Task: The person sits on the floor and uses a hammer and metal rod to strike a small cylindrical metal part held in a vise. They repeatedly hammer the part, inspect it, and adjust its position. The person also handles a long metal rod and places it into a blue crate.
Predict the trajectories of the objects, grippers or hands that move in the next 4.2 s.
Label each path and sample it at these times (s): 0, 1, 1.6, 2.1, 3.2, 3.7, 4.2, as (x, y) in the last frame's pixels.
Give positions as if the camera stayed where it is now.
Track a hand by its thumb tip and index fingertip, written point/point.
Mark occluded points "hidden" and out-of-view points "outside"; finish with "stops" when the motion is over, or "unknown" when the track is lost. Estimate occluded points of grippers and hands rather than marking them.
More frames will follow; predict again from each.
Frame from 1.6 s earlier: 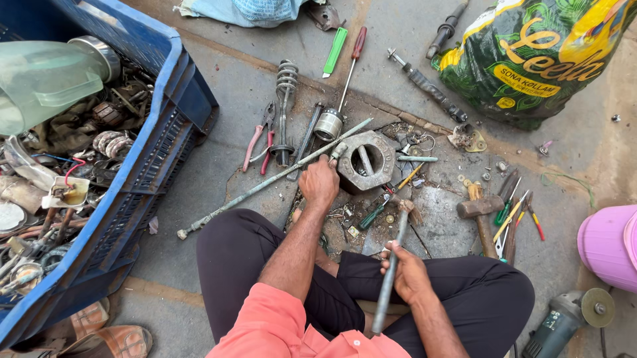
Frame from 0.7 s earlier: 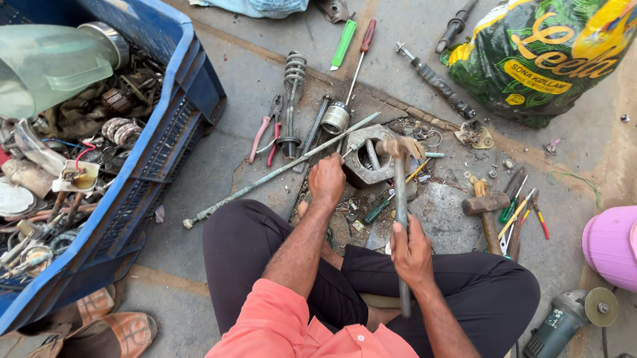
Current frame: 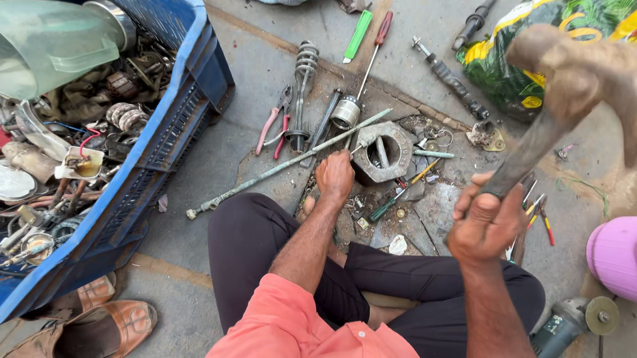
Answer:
claw hammer with metal handle: (538, 134) (493, 144) (528, 136) (526, 131) (473, 139) (412, 147) (387, 163)
small metal fitting with thin stem: (362, 143) (355, 145) (361, 139) (354, 143) (357, 137) (351, 132) (351, 142)
left hand: (342, 157)/(344, 159) (340, 161)/(341, 160) (342, 158)/(344, 159) (339, 160)/(340, 162) (338, 157)/(340, 159) (333, 166)/(333, 168) (337, 156)/(339, 155)
right hand: (483, 208)/(473, 190) (468, 190)/(466, 200) (479, 185)/(474, 182) (487, 179)/(485, 180) (458, 179)/(461, 187) (401, 177)/(411, 172) (392, 170)/(405, 171)

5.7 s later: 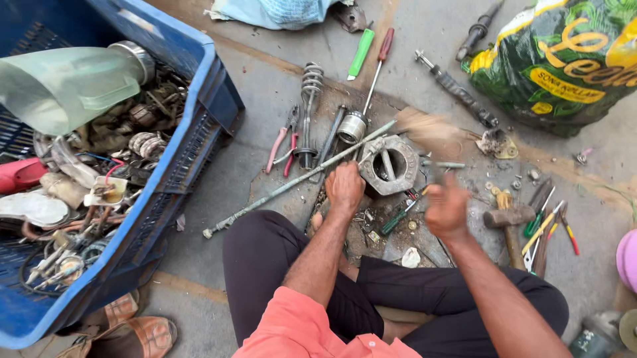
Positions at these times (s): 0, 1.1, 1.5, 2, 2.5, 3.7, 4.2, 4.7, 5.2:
claw hammer with metal handle: (438, 169) (421, 172) (477, 163) (475, 196) (460, 198) (459, 186) (467, 206) (476, 192) (423, 187)
small metal fitting with thin stem: (369, 153) (378, 150) (376, 154) (410, 148) (431, 166) (385, 149) (374, 158) (373, 161) (368, 158)
left hand: (353, 175)/(354, 175) (359, 177)/(360, 178) (367, 165)/(365, 161) (393, 160)/(397, 154) (409, 164)/(412, 165) (364, 158)/(364, 157) (356, 172)/(353, 166) (357, 172)/(355, 169) (355, 174)/(354, 172)
right hand: (430, 183)/(433, 188) (424, 189)/(420, 188) (478, 178)/(482, 187) (464, 190)/(477, 196) (456, 190)/(466, 189) (453, 189)/(471, 171) (461, 225)/(480, 223) (481, 209)/(494, 209) (434, 204)/(439, 215)

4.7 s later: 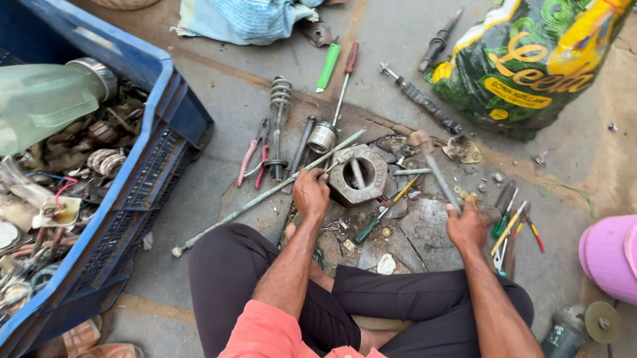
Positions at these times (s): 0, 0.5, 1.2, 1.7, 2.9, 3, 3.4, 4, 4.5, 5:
claw hammer with metal handle: (445, 187) (391, 184) (389, 190) (384, 185) (389, 186) (410, 174) (380, 188) (412, 169) (368, 187) (383, 182)
small metal fitting with thin stem: (340, 160) (337, 158) (338, 162) (335, 160) (336, 159) (342, 155) (334, 168) (338, 155) (327, 165) (334, 157)
right hand: (450, 203)/(463, 203) (401, 201)/(408, 212) (397, 198)/(406, 205) (394, 205)/(399, 210) (396, 196)/(398, 209) (412, 193)/(407, 209) (387, 193)/(389, 196) (408, 191)/(411, 199) (384, 184)/(383, 185) (390, 193)/(400, 203)

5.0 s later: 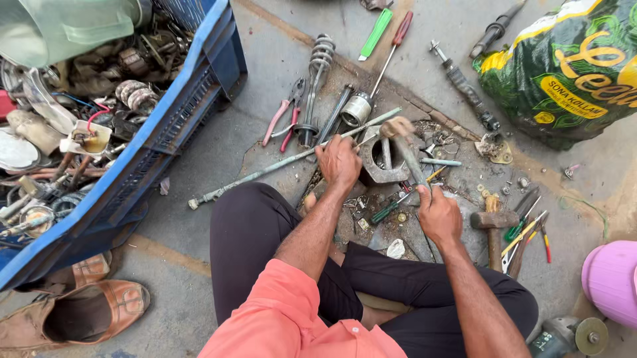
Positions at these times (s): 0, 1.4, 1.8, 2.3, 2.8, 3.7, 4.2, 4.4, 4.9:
claw hammer with metal handle: (415, 171) (476, 200) (461, 197) (463, 207) stops
small metal fitting with thin stem: (367, 137) (423, 134) (455, 152) (454, 170) (426, 203) (423, 210) (418, 199) (414, 191) (414, 187)
left hand: (352, 155)/(352, 149) (382, 149)/(384, 154) (417, 183)/(419, 200) (419, 214)/(409, 207) (427, 212)/(444, 186) (424, 223)/(440, 194) (416, 199)/(431, 180) (410, 183)/(422, 170) (405, 172)/(418, 164)
right hand: (423, 183)/(428, 195) (477, 203)/(493, 208) (466, 201)/(479, 197) (443, 201)/(433, 194) (426, 229)/(419, 233) (423, 230)/(419, 230) (422, 231)/(412, 221) (425, 237)/(413, 222) (437, 245)/(421, 231)

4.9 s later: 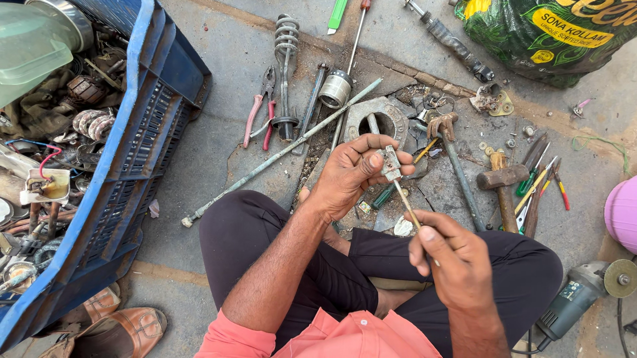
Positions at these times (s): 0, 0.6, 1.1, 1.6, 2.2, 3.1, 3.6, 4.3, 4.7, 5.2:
small sledgehammer with wooden handle: (503, 187) (503, 187) (503, 187) (503, 187) (507, 185) (512, 184) (510, 176) (412, 115) (375, 101) (357, 110)
small metal fitting with thin stem: (393, 170) (408, 194) (406, 208) (385, 156) (363, 126) (352, 114) (354, 117) (347, 113) (342, 109) (341, 128)
left hand: (378, 156)/(394, 143) (402, 206)/(420, 178) (400, 220)/(421, 196) (378, 176)/(366, 171) (341, 148)/(339, 147) (335, 135)/(333, 138) (336, 138)/(334, 143) (328, 138)/(328, 138) (330, 138)/(331, 143) (336, 139)/(332, 149)
right hand: (426, 229)/(409, 215) (406, 207)/(395, 198) (399, 207)/(398, 193) (366, 196)/(360, 195) (499, 177)/(509, 177) (504, 203)/(519, 203) (495, 184)/(518, 174) (411, 136)/(405, 132) (391, 119)/(400, 135) (369, 122)/(376, 125)

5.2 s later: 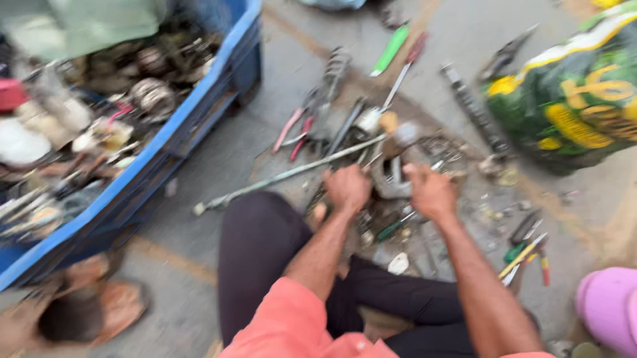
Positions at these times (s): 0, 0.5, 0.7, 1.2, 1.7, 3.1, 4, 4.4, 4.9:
small sledgehammer with wooden handle: (404, 147) (404, 151) (415, 153) (456, 148) (463, 146) (507, 220) (544, 275) stops
small metal fitting with thin stem: (373, 159) (381, 159) (378, 158) (385, 153) (389, 149) (393, 149) (487, 201) (472, 201) (460, 192)
left hand: (367, 168)/(360, 176) (368, 170)/(365, 177) (369, 168)/(365, 175) (359, 175)/(360, 166) (358, 170)/(359, 170) (373, 163)/(365, 165) (439, 207)/(425, 215) (449, 210)/(448, 205) (436, 204)/(435, 213)
right hand: (407, 160)/(410, 164) (407, 164)/(420, 169) (423, 175)/(423, 189) (447, 170)/(443, 176) (451, 169)/(451, 161) (501, 226)/(520, 232) (494, 208)/(494, 187) (464, 206)/(475, 191) (461, 201)/(459, 184)

